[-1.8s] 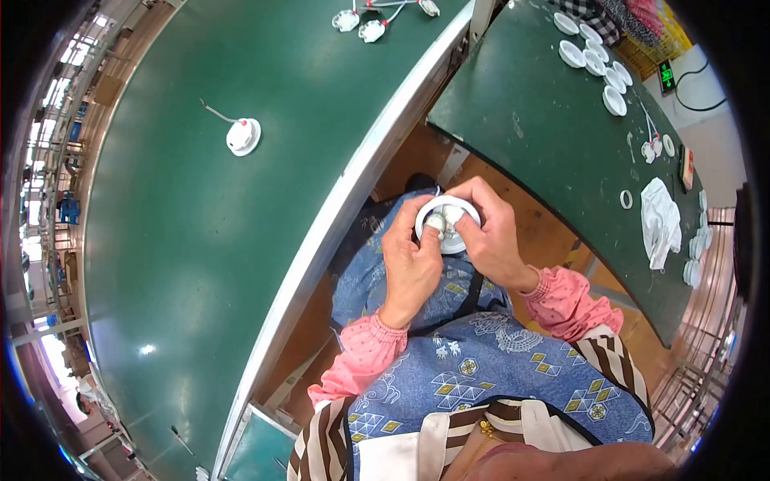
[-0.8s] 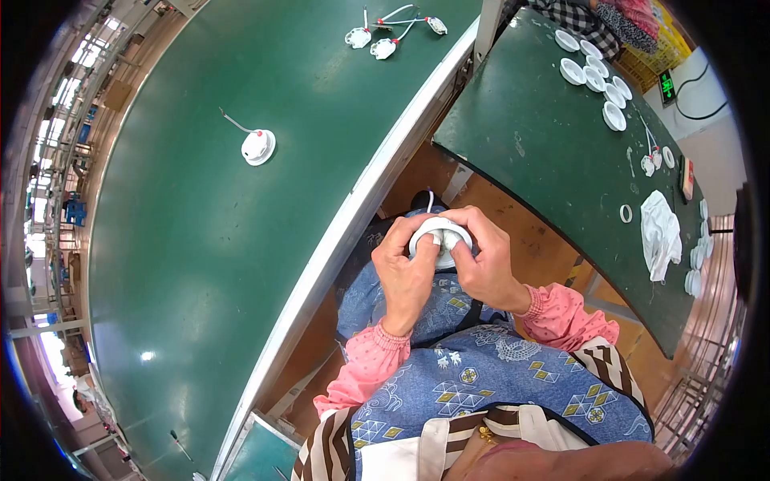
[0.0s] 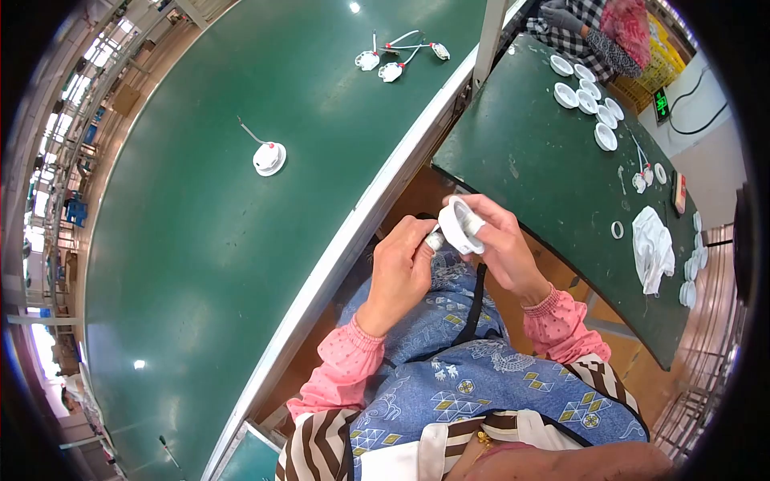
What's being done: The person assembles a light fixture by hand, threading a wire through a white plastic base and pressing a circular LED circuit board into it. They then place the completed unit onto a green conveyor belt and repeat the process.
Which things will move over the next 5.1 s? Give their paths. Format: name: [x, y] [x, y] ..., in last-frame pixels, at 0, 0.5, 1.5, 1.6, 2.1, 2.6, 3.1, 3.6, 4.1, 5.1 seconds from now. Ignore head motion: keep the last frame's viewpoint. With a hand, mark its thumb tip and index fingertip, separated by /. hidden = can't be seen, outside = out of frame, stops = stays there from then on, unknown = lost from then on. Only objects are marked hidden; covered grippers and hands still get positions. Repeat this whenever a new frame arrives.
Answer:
white round light fixture with wire: [461, 226] [455, 248] [444, 265] [442, 261] [419, 235] [324, 228] [294, 167] stops
round LED circuit board with wire: [440, 52] [440, 52] [440, 52] [440, 52] [440, 52] [440, 52] [440, 52] [438, 44] [453, 36] [441, 212]
left hand: [430, 241]/[436, 226] [431, 243]/[434, 236] [404, 212]/[427, 225] [398, 211]/[421, 222] [371, 229]/[389, 216] [288, 233]/[298, 224] [287, 234]/[281, 216] [292, 234]/[294, 217] [365, 198]/[375, 180] [420, 225]/[429, 232]
right hand: [471, 222]/[451, 203] [443, 223]/[431, 228] [444, 216]/[433, 258] [442, 213]/[430, 255] [404, 271]/[401, 197] [435, 250]/[426, 202] [448, 84]/[449, 63] [441, 53]/[446, 35] [458, 51]/[456, 21] [442, 201]/[429, 201]

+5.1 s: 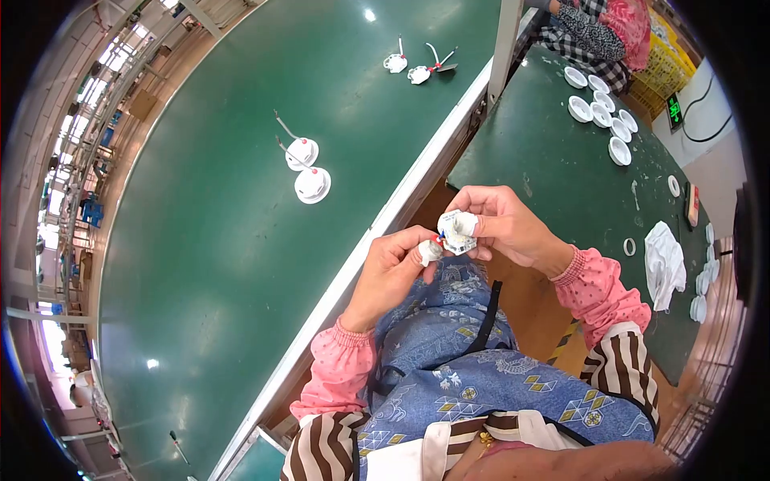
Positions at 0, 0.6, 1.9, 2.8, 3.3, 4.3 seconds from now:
round LED circuit board with wire: [457, 232] [491, 236] [627, 219] [589, 219] [567, 242] [526, 240]
white round plastic base: [580, 109] [580, 109] [581, 111] [518, 183] [516, 204] [519, 232]
left hand: [437, 245]/[446, 251] [433, 264]/[438, 250] [585, 127]/[573, 95] [517, 210]/[518, 151] [504, 230]/[521, 171] [518, 258]/[532, 201]
right hand: [458, 222]/[446, 221] [496, 224]/[485, 227] [627, 219]/[623, 215] [595, 218]/[580, 215] [566, 239]/[561, 232] [531, 243]/[534, 232]

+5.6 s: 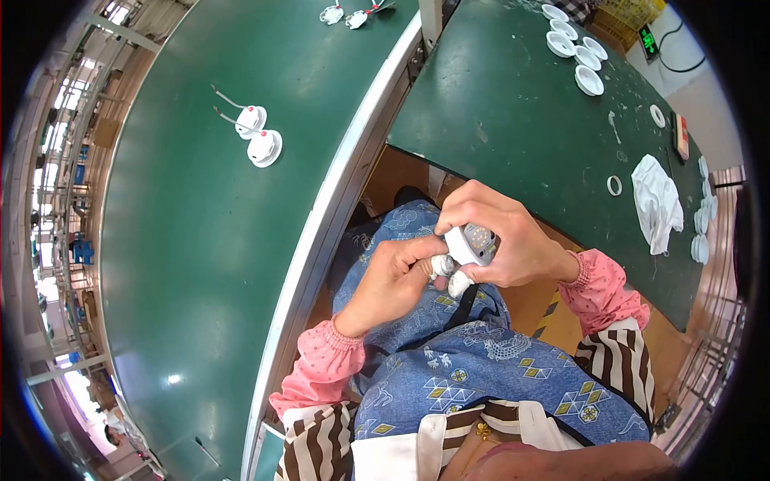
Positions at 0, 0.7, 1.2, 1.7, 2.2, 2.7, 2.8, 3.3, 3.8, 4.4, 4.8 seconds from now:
round LED circuit board with wire: [478, 239] [459, 229] [444, 239] [430, 249] [433, 251] [424, 243] [422, 245] [407, 255] [416, 255] [425, 263] [435, 268]
white round plastic base: [470, 244] [452, 231] [442, 239] [429, 247] [434, 247] [425, 241] [422, 243] [407, 254] [416, 252] [426, 260] [436, 266]
white round plastic base: hidden hidden [529, 112] [529, 112] [529, 112] [529, 112] [529, 112] [477, 118] [489, 136] [513, 144] [531, 160]
left hand: [440, 260]/[455, 263] [437, 261]/[452, 263] [435, 260]/[447, 264] [405, 264]/[400, 226] [433, 263]/[422, 232] [422, 261]/[412, 234] [420, 263]/[409, 235] [404, 274]/[394, 250] [412, 274]/[403, 248] [423, 280]/[412, 253] [434, 286]/[422, 258]
right hand: [465, 264]/[446, 231] [435, 243]/[423, 216] [425, 232]/[417, 226] [426, 268]/[409, 219] [435, 267]/[413, 220] [521, 193]/[526, 158] [516, 167]/[528, 119] [478, 145]/[473, 89] [491, 164]/[489, 103] [537, 133]/[497, 127] [555, 149]/[510, 135]

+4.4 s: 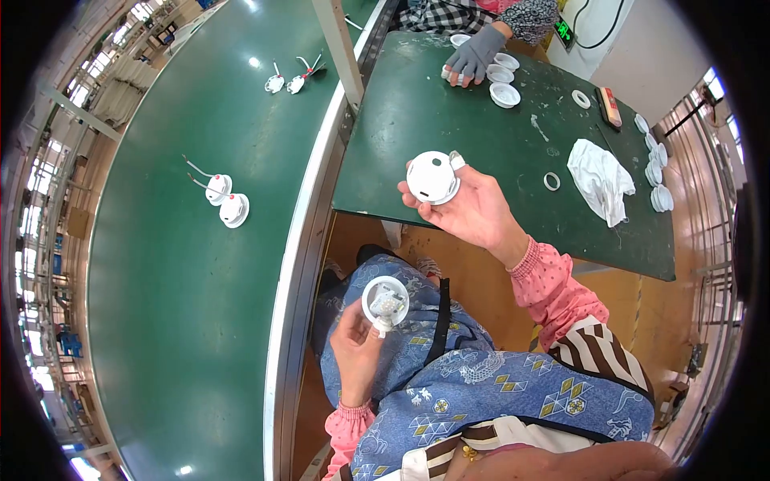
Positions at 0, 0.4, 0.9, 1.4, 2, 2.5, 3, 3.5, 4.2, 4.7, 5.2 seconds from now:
round LED circuit board with wire: [385, 303] [395, 306] [372, 261] [318, 195] [542, 127] [565, 189] [506, 468] outside hidden hidden hidden
white round plastic base: [385, 301] [395, 303] [372, 257] [319, 191] [542, 126] [563, 186] [504, 468] outside hidden hidden hidden
white round plastic base: [432, 178] [449, 186] [418, 158] [390, 60] [588, 39] [573, 48] [493, 425] outside hidden hidden hidden
left hand: [386, 318]/[373, 298] [397, 321]/[382, 300] [370, 273]/[358, 257] [310, 201]/[307, 194] [554, 129]/[525, 129] [586, 197]/[542, 200] [521, 479]/[494, 471] outside unknown
right hand: [453, 160]/[417, 167] [471, 169]/[429, 171] [444, 145]/[400, 154] [390, 83]/[395, 77] [576, 88]/[575, 21] [572, 106]/[546, 25] [507, 411]/[447, 408] outside unknown

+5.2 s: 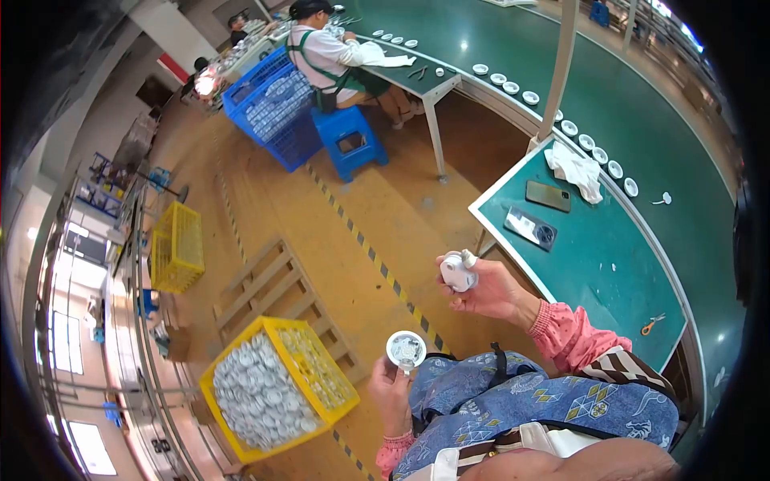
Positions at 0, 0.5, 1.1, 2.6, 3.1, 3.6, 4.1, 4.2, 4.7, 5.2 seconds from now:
round LED circuit board with wire: [405, 350] [340, 176] [341, 87] [335, 82] [360, 124] [396, 180] [423, 279] [424, 323] outside outside
white round plastic base: [405, 349] [340, 175] [341, 87] [336, 82] [361, 123] [397, 178] [428, 279] [429, 324] outside outside
white round plastic base: [457, 272] [373, 131] [387, 56] [382, 47] [382, 47] hidden hidden hidden hidden hidden
left hand: [406, 363]/[398, 352] [336, 180]/[334, 177] [337, 88]/[337, 90] [331, 89]/[337, 85] [351, 128]/[363, 124] [385, 183]/[401, 176] [414, 275]/[432, 276] [417, 318]/[435, 318] outside/[465, 479] outside
right hand: [469, 259]/[443, 264] [376, 126]/[371, 132] [379, 61]/[390, 54] [338, 80]/[341, 72] [361, 126]/[370, 118] [394, 189]/[401, 184] [415, 288]/[422, 293] [414, 331]/[420, 338] outside outside

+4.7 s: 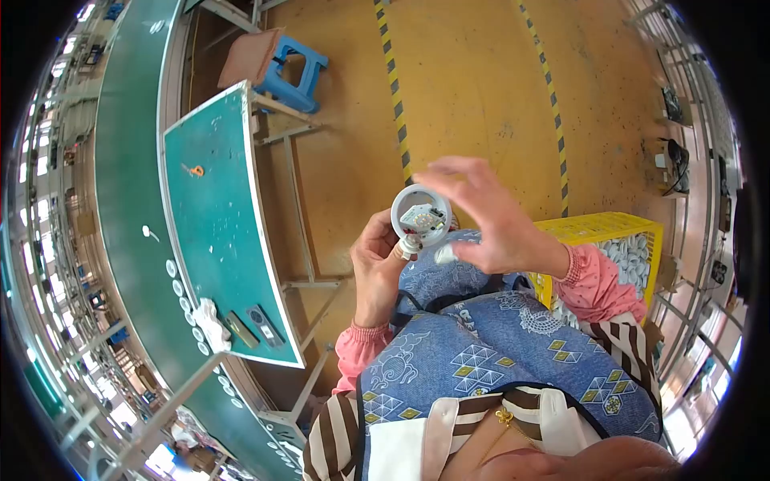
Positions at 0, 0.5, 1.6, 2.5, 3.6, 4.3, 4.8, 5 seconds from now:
round LED circuit board with wire: [421, 220] [370, 15] hidden outside outside outside [147, 23] [151, 26]
white round plastic base: [421, 215] [363, 18] outside outside outside outside [146, 23] [150, 27]
left hand: [417, 235]/[409, 214] [350, 47]/[356, 36] outside outside outside outside [144, 25]/[144, 26] [139, 37]/[138, 36]
right hand: [450, 235]/[425, 180] [363, 28]/[340, 3] outside outside outside outside [148, 21]/[148, 22] [150, 25]/[150, 28]

